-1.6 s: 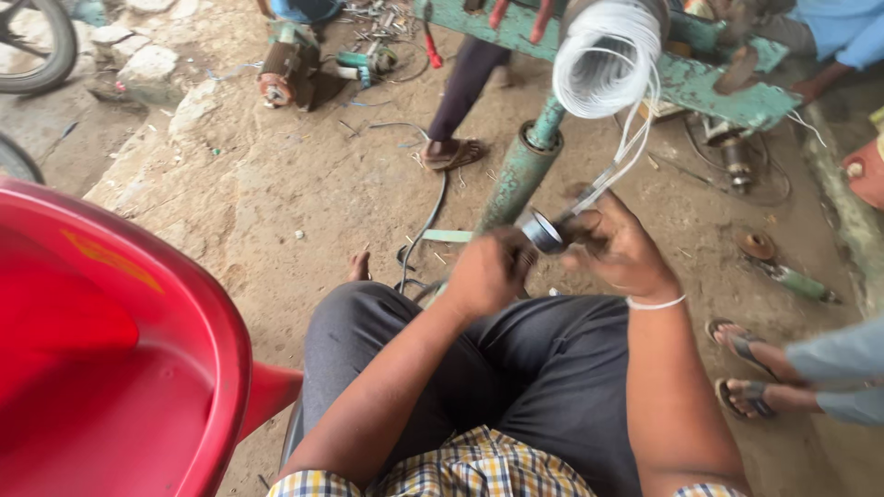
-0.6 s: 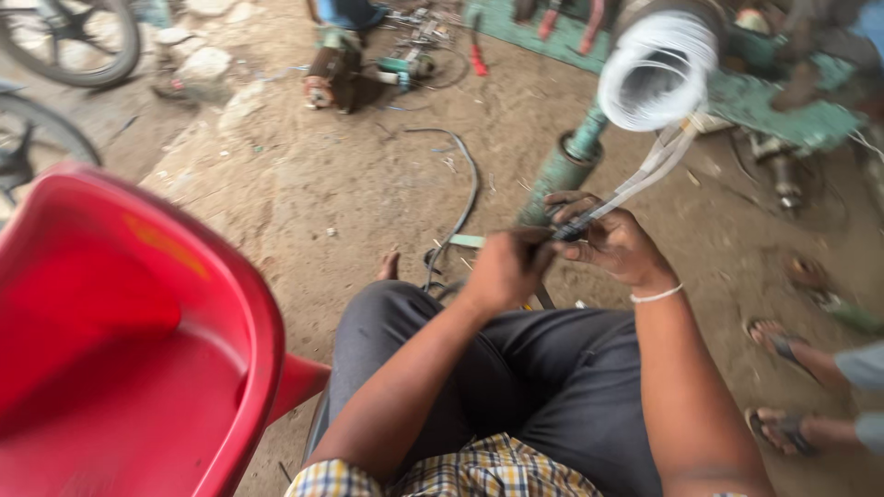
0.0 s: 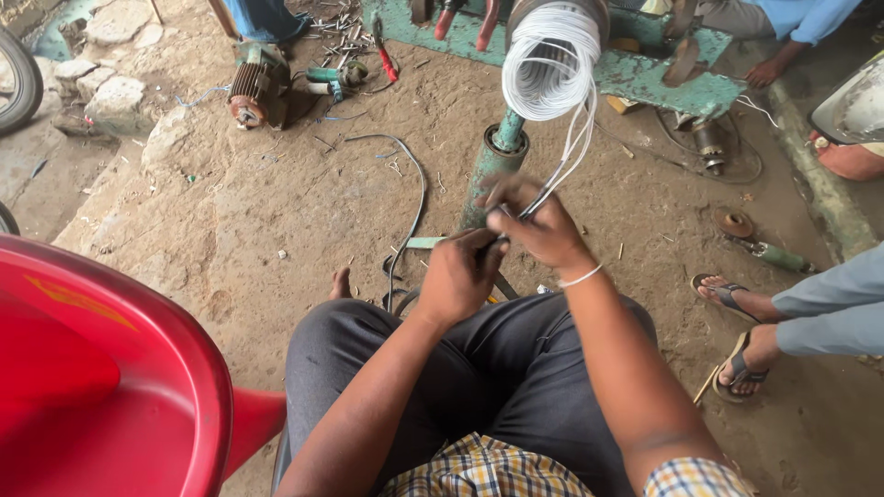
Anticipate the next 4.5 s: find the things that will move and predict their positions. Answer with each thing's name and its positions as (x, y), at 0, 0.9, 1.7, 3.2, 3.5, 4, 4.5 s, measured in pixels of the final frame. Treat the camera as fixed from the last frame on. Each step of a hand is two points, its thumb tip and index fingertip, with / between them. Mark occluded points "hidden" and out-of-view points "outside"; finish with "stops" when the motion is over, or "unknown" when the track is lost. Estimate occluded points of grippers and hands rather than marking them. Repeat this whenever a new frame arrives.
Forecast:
black electrical tape roll: (497, 213) (507, 216) (502, 208) (507, 205) (510, 225) (498, 213) (486, 200)
dark cable with white wire leads: (508, 232) (532, 216) (527, 211) (519, 211) (502, 213) stops
left hand: (504, 245)/(498, 242) (513, 248)/(506, 247) (512, 241)/(504, 240) (498, 238)/(495, 236) (488, 231)/(485, 220) (499, 237)/(494, 225) (494, 241)/(490, 224)
right hand: (493, 225)/(496, 191) (583, 173)/(553, 166) (594, 77)/(555, 107) (489, 207)/(505, 183) (497, 247)/(495, 212) (486, 210)/(494, 185) (494, 218)/(508, 185)

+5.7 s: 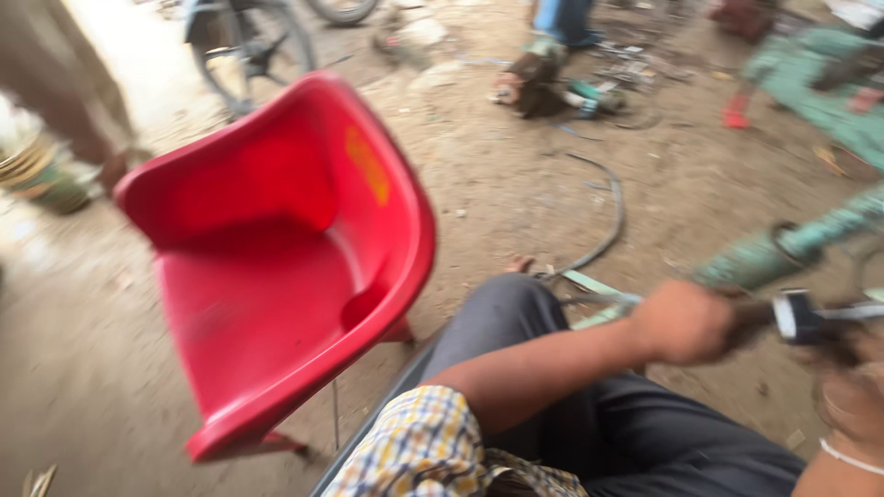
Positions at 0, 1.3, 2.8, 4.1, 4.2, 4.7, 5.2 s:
black electrical tape roll: (794, 316) (725, 303) (755, 311) (775, 321) (778, 302) (789, 326) (772, 319)
dark cable with white wire leads: (773, 315) (727, 309) (752, 315) (767, 299) (760, 306) (776, 310) (766, 306)
left hand: (750, 338)/(774, 311) (704, 322)/(707, 308) (732, 333)/(739, 317) (751, 313)/(756, 304) (756, 326)/(754, 315) (753, 315)/(755, 305) (760, 318)/(755, 307)
right hand: (773, 329)/(796, 314) (709, 319)/(754, 280) (755, 332)/(789, 294) (779, 342)/(793, 296) (780, 326)/(812, 285) (766, 340)/(786, 302) (755, 335)/(773, 292)

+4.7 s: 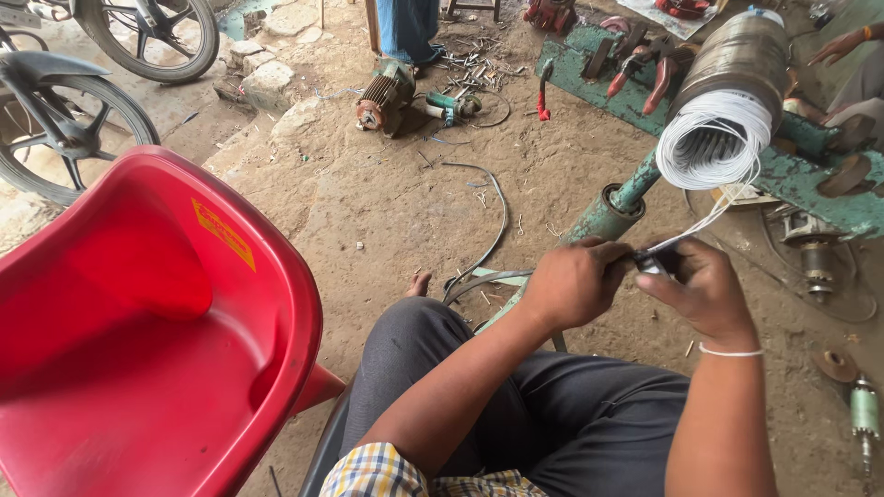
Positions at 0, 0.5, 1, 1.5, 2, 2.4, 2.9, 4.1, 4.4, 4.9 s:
black electrical tape roll: (652, 265) (639, 262) (625, 249) (609, 235) (626, 250) (652, 269) (657, 266) (650, 253) (661, 256) (625, 257)
dark cable with white wire leads: (638, 255) (631, 254) (652, 269) (625, 254) (629, 263) (630, 256) (644, 263) (651, 267) (643, 255) (608, 251)
left hand: (624, 265)/(623, 256) (629, 266)/(624, 258) (645, 278)/(639, 271) (614, 273)/(606, 265) (623, 274)/(616, 271) (622, 267)/(625, 254) (640, 268)/(636, 262) (646, 273)/(637, 271) (626, 262)/(630, 250) (609, 264)/(606, 254)
right hand: (640, 282)/(645, 246) (631, 280)/(633, 240) (648, 226)/(672, 222) (660, 228)/(654, 218) (627, 235)/(628, 209) (641, 285)/(646, 243) (645, 282)/(649, 251) (649, 233)/(664, 213) (643, 271)/(646, 240) (601, 273)/(602, 236)

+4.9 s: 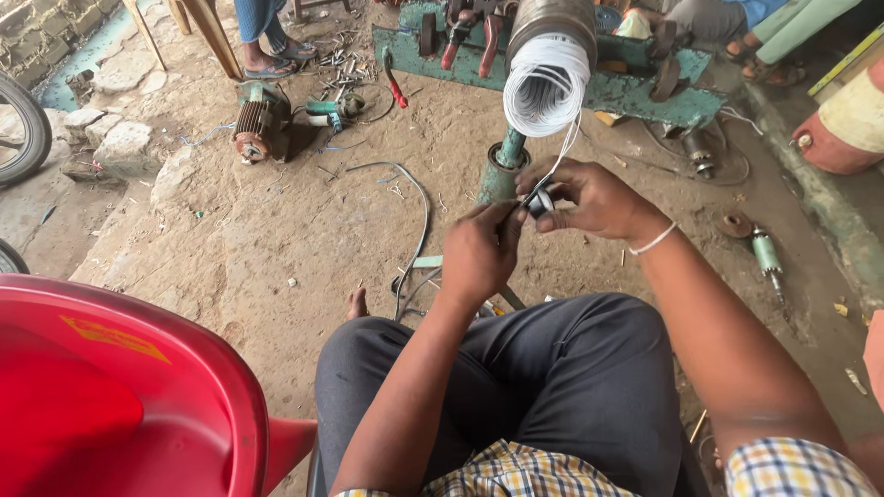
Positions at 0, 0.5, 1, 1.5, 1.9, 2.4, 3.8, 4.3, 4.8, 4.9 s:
black electrical tape roll: (540, 204) (526, 204) (511, 203) (526, 196) (529, 196) (534, 197) (539, 178) (566, 185) (554, 191) (562, 186)
dark cable with white wire leads: (525, 203) (540, 212) (501, 216) (489, 210) (512, 208) (530, 210) (546, 206) (534, 202) (523, 196) (532, 198)
left hand: (530, 215)/(524, 206) (530, 221)/(527, 211) (507, 224)/(507, 213) (484, 222)/(488, 203) (510, 226)/(512, 202) (523, 226)/(531, 210) (538, 223)/(541, 207) (527, 216)/(526, 198) (517, 214)/(513, 195) (522, 216)/(521, 196)
right hand: (525, 226)/(514, 192) (516, 180)/(519, 164) (525, 227)/(505, 177) (500, 230)/(498, 189) (505, 196)/(501, 168) (537, 216)/(524, 176) (536, 192)/(523, 158) (539, 213)/(538, 181) (536, 215)/(525, 177) (533, 209)/(533, 171)

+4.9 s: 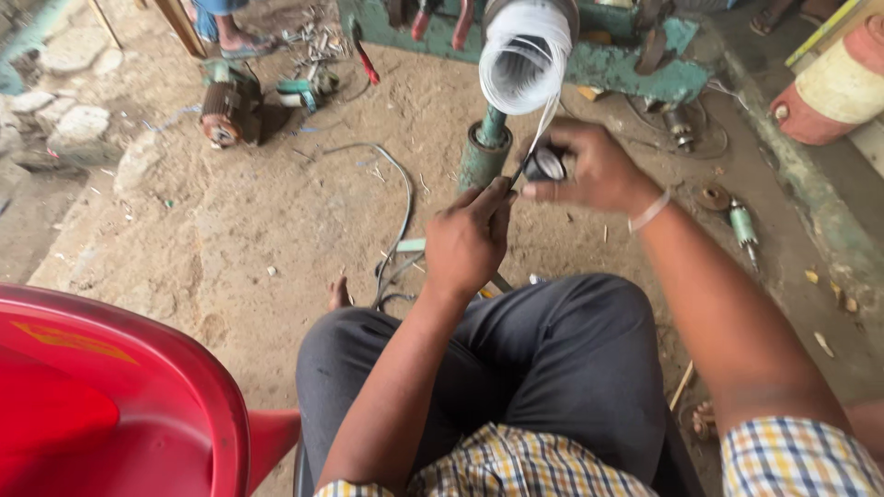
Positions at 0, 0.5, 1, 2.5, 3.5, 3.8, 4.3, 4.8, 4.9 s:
black electrical tape roll: (546, 166) (529, 159) (518, 161) (553, 164) hidden hidden hidden hidden hidden
dark cable with white wire leads: (515, 178) (508, 175) (509, 182) (524, 185) (530, 193) stops
left hand: (505, 197)/(504, 176) (504, 199)/(504, 181) (508, 202)/(509, 183) (558, 115)/(555, 111) (276, 377)/(267, 365) (293, 439)/(273, 421) (273, 432)/(269, 436) (288, 418)/(284, 420) (290, 416)/(286, 418)
right hand: (516, 190)/(515, 151) (493, 171)/(485, 150) (513, 177)/(498, 140) (512, 191)/(547, 134) (638, 258)/(634, 260) (617, 242)/(609, 257) (606, 239)/(602, 248) (610, 237)/(605, 245) (613, 235)/(606, 243)

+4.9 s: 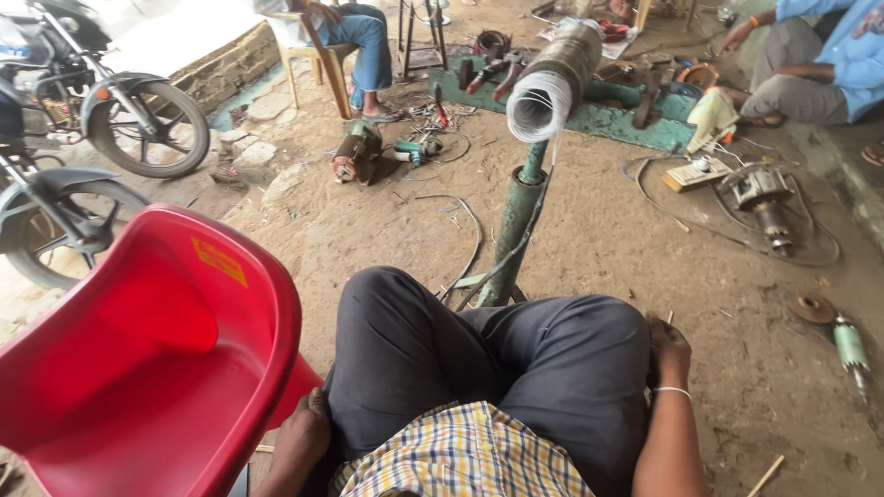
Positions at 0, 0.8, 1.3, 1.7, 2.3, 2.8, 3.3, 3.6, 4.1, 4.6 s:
black electrical tape roll: hidden hidden (665, 369) (657, 371) (687, 112) (607, 92) stops
left hand: (320, 375)/(317, 383) (304, 398)/(303, 410) (273, 459)/(272, 470) (302, 414)/(288, 404) (436, 342)/(431, 315) (441, 352)/(438, 327) (442, 323)/(445, 307) (521, 191)/(531, 144) (530, 150)/(574, 128) (566, 154)/(597, 124)
right hand: (648, 296)/(644, 306) (665, 307)/(656, 324) (673, 357)/(672, 361) (650, 373)/(657, 362) (679, 154)/(704, 120) (657, 120)/(686, 98) (578, 329)/(588, 320) (563, 327)/(571, 318) (571, 215)/(585, 199) (589, 183)/(593, 177)

